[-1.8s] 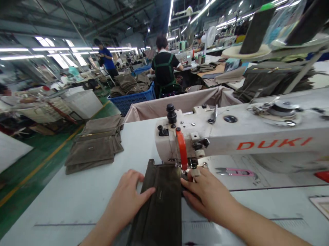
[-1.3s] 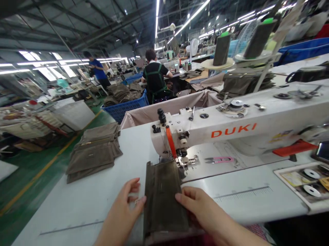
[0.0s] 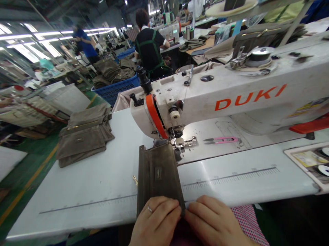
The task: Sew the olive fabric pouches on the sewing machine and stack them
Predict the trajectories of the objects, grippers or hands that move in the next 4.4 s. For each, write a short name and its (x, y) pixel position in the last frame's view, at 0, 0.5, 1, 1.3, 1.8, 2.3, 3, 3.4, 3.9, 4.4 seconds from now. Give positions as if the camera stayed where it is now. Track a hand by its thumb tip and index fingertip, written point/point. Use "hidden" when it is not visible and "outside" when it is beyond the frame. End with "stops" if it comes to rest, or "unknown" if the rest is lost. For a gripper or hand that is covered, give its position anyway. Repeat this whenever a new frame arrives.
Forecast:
olive fabric pouch: (160, 178) (158, 171) (157, 166) (156, 155) (154, 144) (153, 134) (149, 140) (143, 154) (149, 173) (148, 162)

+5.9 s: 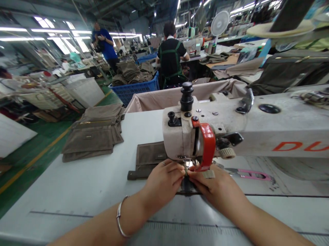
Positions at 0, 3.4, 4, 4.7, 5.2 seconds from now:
olive fabric pouch: (89, 139) (97, 166) (120, 224) outside outside
left hand: (184, 176)/(188, 175) (96, 175)/(101, 172) (137, 200)/(138, 196) outside (136, 245)/(140, 228)
right hand: (194, 178)/(188, 176) (180, 202)/(171, 187) (165, 222)/(163, 215) outside outside

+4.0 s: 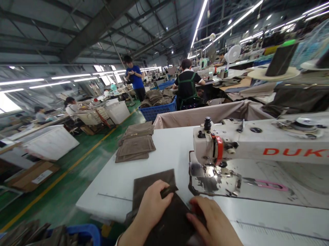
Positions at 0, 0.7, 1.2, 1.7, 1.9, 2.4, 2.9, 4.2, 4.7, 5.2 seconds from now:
olive fabric pouch: (160, 208) (182, 226) (169, 230) (185, 176) (184, 179) (184, 177) (184, 177) (186, 177) (185, 176) (185, 169)
left hand: (170, 194)/(170, 192) (175, 207)/(175, 212) (180, 208)/(178, 206) unknown
right hand: (193, 214)/(191, 209) (203, 215)/(201, 218) (203, 238)/(188, 244) (210, 184)/(203, 182) (214, 190)/(206, 187) (213, 191)/(205, 188) (214, 191)/(206, 188) (222, 205)/(214, 202) (220, 202)/(212, 201) (222, 196)/(213, 194)

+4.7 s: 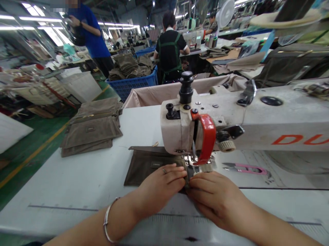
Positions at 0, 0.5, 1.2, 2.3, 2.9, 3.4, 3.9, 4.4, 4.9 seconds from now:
olive fabric pouch: (156, 169) (157, 160) (156, 154) (154, 196) (157, 193) (165, 204) (168, 200) (168, 201) (167, 194)
left hand: (179, 186)/(187, 183) (179, 182)/(186, 180) (179, 176)/(184, 173) (182, 176)/(185, 176) (146, 183)/(140, 175) outside/(172, 232) outside/(187, 243) outside (179, 245)/(189, 242)
right hand: (196, 198)/(186, 197) (199, 190)/(189, 189) (196, 183)/(185, 175) (196, 181)/(186, 172) (185, 188)/(182, 183) (183, 244)/outside outside outside outside

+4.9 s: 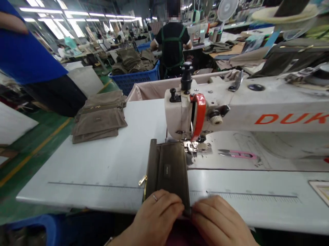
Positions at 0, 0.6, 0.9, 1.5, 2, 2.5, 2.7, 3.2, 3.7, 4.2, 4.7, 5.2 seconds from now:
olive fabric pouch: (168, 174) (168, 172) (167, 161) (166, 142) (166, 131) (167, 130) (164, 131) (160, 174) (160, 173) (159, 167) (158, 148) (160, 137)
left hand: (178, 213)/(185, 211) (183, 210)/(187, 209) (181, 199)/(186, 193) (180, 169)/(184, 166) (180, 149)/(182, 149) (179, 145)/(182, 145) (179, 148)/(183, 147) (183, 188)/(189, 174) (183, 191)/(185, 175) (183, 187)/(189, 172) (182, 166)/(184, 156) (172, 155)/(177, 150)

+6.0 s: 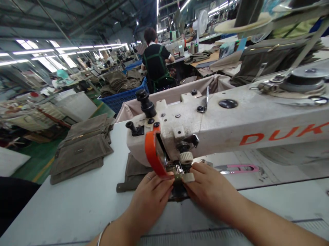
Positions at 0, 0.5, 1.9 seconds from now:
olive fabric pouch: (147, 172) (146, 173) (148, 164)
left hand: (172, 186)/(176, 181) (174, 184)/(178, 182) (173, 172)/(176, 173)
right hand: (186, 183)/(184, 185) (187, 183)/(178, 185) (185, 171)/(185, 174)

